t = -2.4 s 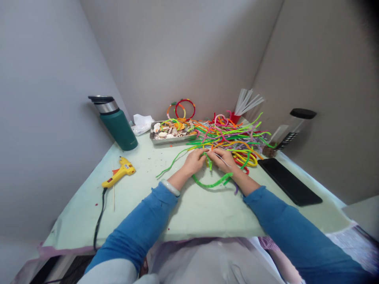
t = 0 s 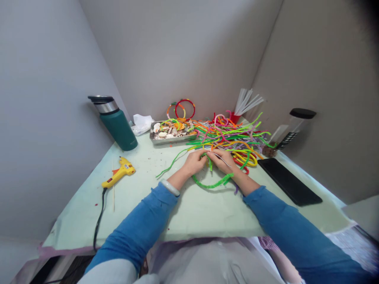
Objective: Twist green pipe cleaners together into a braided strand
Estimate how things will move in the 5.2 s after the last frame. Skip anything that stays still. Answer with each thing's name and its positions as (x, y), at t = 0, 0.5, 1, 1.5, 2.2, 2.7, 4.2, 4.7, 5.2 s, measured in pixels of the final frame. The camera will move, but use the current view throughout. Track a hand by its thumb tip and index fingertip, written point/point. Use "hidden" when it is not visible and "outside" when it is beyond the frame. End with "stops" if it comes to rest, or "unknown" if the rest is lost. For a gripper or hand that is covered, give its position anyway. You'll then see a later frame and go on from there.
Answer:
left hand: (206, 157)/(211, 152) (206, 157)/(211, 152) (206, 158)/(211, 153) (205, 159)/(210, 156) (205, 160)/(209, 157) (204, 160)/(209, 158) (205, 161)/(209, 158) (204, 160)/(208, 159) (205, 159)/(207, 156)

